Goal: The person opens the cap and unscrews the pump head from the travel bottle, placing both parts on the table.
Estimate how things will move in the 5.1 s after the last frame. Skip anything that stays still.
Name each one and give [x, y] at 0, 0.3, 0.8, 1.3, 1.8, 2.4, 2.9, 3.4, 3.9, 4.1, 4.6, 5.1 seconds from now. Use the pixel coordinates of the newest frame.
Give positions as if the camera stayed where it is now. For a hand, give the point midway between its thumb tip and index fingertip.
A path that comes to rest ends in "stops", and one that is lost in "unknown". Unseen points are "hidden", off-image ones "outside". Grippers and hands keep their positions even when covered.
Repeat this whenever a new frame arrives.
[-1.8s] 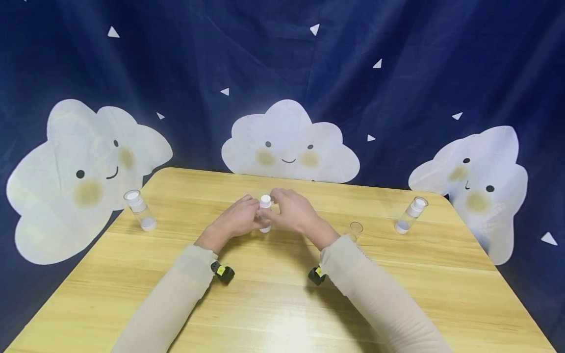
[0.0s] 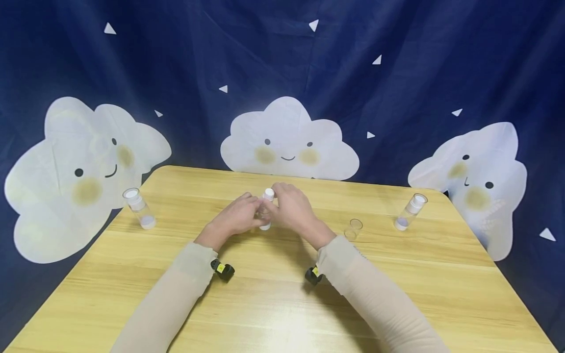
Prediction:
white pump head: [268, 196] [272, 193] [281, 196] [291, 199] [301, 205] [306, 211] [307, 219] [308, 225] stops
right hand: [265, 199] [267, 197] [277, 199] [289, 202] [300, 205] [306, 212] [307, 220] [307, 226] [307, 229] [307, 229] [307, 228] [309, 223]

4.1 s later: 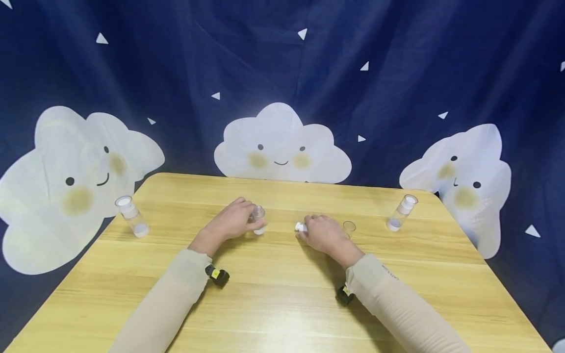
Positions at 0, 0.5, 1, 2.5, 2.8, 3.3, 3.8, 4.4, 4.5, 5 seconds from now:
left hand: [259, 221] [260, 220] [260, 220] [217, 222] [199, 230] [167, 239] [142, 243] [125, 234] [127, 232] [137, 230]
right hand: [301, 232] [301, 231] [303, 226] [280, 215] [270, 218] [248, 228] [238, 236] [227, 236] [226, 236] [221, 233]

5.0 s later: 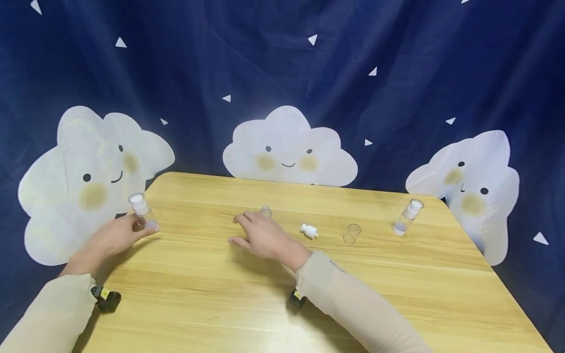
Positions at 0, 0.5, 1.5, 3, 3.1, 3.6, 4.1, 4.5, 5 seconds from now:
clear travel bottle body: [148, 220] [149, 220] [159, 232] [183, 249] [183, 250] [190, 253] [200, 253] [210, 253] [228, 251]
clear plastic cap: [139, 202] [139, 202] [151, 212] [176, 230] [177, 231] [183, 233] [195, 233] [205, 233] [225, 232]
white pump head: [139, 205] [140, 205] [152, 215] [177, 233] [178, 233] [184, 235] [195, 235] [206, 235] [225, 234]
left hand: [148, 226] [148, 225] [159, 234] [185, 253] [186, 254] [197, 246] [204, 247] [214, 248] [231, 244]
right hand: [229, 231] [223, 229] [216, 227] [186, 238] [185, 241] [183, 242] [192, 241] [204, 241] [223, 240]

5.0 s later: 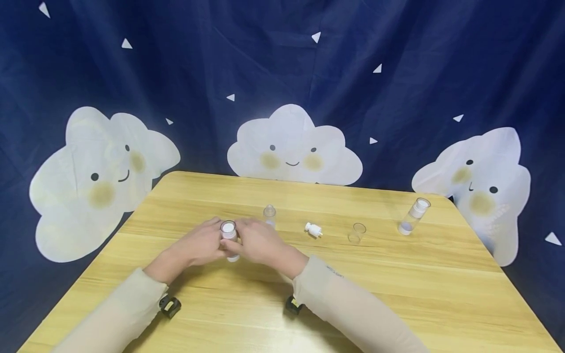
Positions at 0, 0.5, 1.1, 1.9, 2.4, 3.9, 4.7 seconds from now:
clear travel bottle body: [231, 250] [246, 250] [265, 249] stops
clear plastic cap: [229, 230] [244, 230] [265, 228] [265, 228] [265, 229] [294, 218] [324, 224]
white pump head: [229, 232] [245, 232] [264, 230] stops
left hand: [235, 243] [247, 241] [263, 243] [269, 246] [269, 246] [267, 249] [265, 244]
right hand: [226, 239] [242, 238] [260, 236] [257, 227] [257, 228] [290, 226] [321, 232]

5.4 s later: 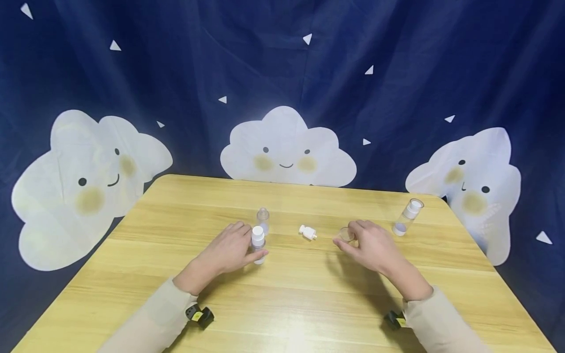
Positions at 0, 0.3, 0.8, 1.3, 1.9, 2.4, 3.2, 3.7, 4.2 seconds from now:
clear plastic cap: [344, 237] [352, 243] [358, 252] stops
right hand: [343, 243] [351, 248] [359, 259] [358, 258] [327, 244] [292, 242] [261, 244] [252, 236] [250, 234]

